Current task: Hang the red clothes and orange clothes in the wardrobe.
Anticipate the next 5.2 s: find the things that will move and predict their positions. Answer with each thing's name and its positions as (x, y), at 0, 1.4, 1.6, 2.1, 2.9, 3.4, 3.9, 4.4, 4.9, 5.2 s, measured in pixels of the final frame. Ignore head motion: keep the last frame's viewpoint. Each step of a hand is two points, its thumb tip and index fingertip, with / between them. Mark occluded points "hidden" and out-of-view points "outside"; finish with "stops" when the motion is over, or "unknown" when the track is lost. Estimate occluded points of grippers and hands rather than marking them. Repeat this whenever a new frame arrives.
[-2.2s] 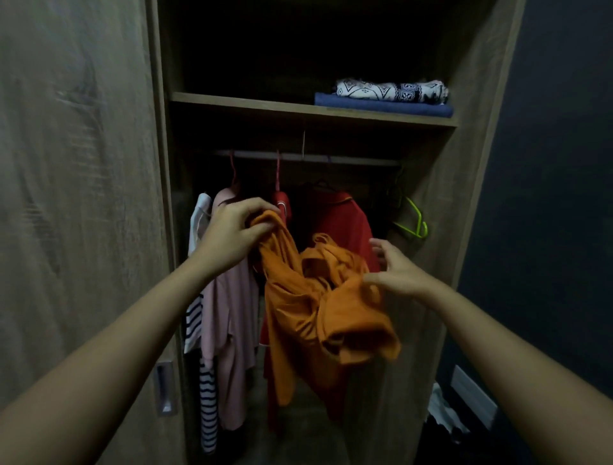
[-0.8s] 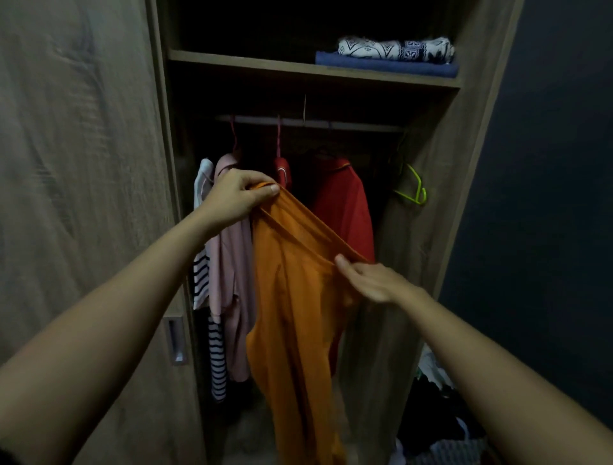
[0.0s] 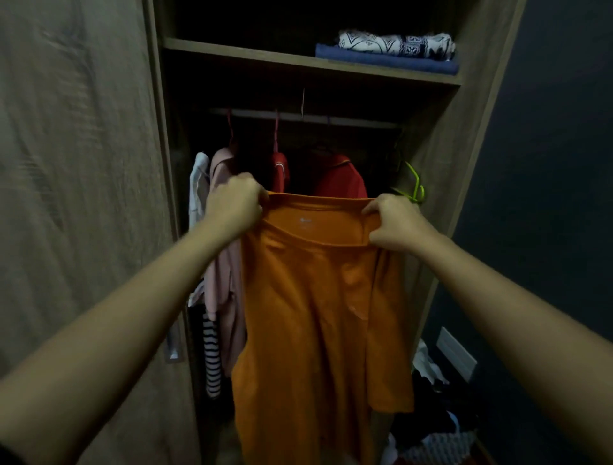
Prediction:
orange T-shirt: (314, 331) (408, 299) (405, 298) (400, 309) (387, 336) (370, 356) (379, 358) (324, 370) (318, 356) (354, 324)
lime green plastic hanger: (412, 180) (413, 172) (413, 173) (404, 158) (306, 229) (329, 232) (367, 250) (350, 274) (359, 253) (400, 205)
left hand: (252, 200)/(265, 196) (417, 164)/(410, 179) (421, 164)/(413, 175) (405, 170)/(404, 155) (261, 228)/(271, 228) (285, 231)/(285, 218) (275, 338)/(278, 338) (286, 285)/(287, 264) (326, 262)/(322, 258) (385, 228)/(378, 224)
right hand: (373, 232)/(362, 209) (422, 224)/(414, 203) (422, 225)/(413, 203) (422, 226)/(418, 204) (387, 237)/(387, 234) (352, 209)/(353, 205) (396, 229)/(392, 226) (385, 257)/(379, 256) (356, 245)/(368, 244) (380, 214)/(393, 214)

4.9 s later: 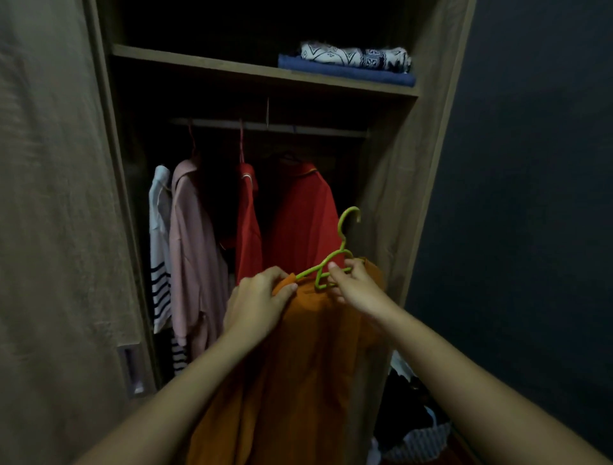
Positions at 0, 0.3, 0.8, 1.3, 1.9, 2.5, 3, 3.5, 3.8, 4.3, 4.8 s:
orange T-shirt: (297, 374) (331, 337) (372, 270) (350, 235) (337, 251) (339, 256) stops
lime green plastic hanger: (332, 267) (369, 216) (367, 183) (343, 147) (333, 157) (336, 158) hidden hidden hidden hidden hidden
red polo shirt with yellow trim: (299, 230) (299, 230) (317, 250) (303, 245) (301, 246) (301, 254) (301, 254) (301, 254) (301, 254) (301, 254) hidden
wooden sliding wardrobe door: (56, 230) (56, 230) (56, 230) (56, 230) (56, 230) (56, 230) (56, 230) outside outside (114, 264) (239, 249)
left hand: (299, 278)/(294, 274) (356, 240)/(349, 235) (339, 176)/(305, 168) (314, 186)/(295, 164) (308, 186)/(292, 162) (264, 195)/(256, 169) (124, 312)/(139, 283) (99, 309)/(124, 281) (115, 304)/(141, 279) (233, 287)/(252, 272) (332, 272)/(346, 244)
right hand: (328, 258)/(341, 254) (350, 225)/(362, 224) (367, 206)/(358, 192) (346, 166)/(339, 163) (328, 170)/(329, 166) (306, 196)/(302, 175) (163, 441)/(162, 419) (133, 393)/(113, 384) (153, 390)/(141, 381) (252, 376)/(237, 359) (346, 358)/(330, 340)

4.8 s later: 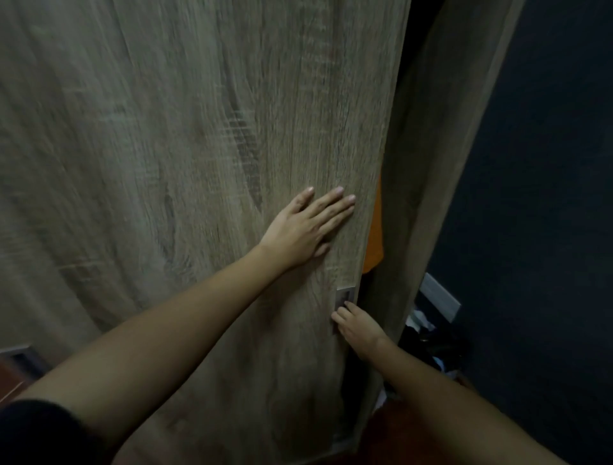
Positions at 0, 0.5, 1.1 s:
wooden sliding wardrobe door: (196, 216) (286, 212) (277, 215)
left hand: (331, 239)/(350, 201) (389, 231)/(411, 196) (401, 249)/(412, 212)
right hand: (351, 334)/(331, 313) (392, 321)/(377, 303) (417, 344)/(401, 316)

